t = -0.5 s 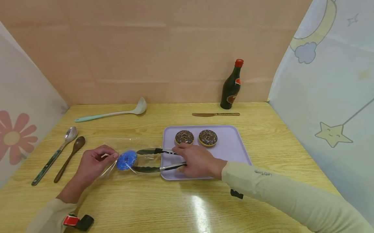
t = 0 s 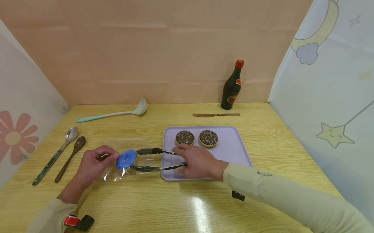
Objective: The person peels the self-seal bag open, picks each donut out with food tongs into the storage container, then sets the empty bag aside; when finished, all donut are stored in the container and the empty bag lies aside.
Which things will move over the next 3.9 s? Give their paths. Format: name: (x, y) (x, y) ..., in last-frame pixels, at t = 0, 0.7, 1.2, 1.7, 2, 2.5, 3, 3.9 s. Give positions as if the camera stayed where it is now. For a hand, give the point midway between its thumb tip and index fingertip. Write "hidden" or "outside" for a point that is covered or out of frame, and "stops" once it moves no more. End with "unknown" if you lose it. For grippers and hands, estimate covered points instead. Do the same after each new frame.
black and steel food tongs: (163, 159) (175, 156) (193, 162) (214, 163) (232, 159) (257, 153) (260, 154) (269, 144)
blue frosted donut: (126, 159) (139, 153) (156, 153) (179, 149) (197, 140) (227, 130) (232, 136) (231, 137)
right hand: (177, 161) (190, 159) (208, 168) (230, 172) (248, 169) (274, 165) (278, 165) (283, 158)

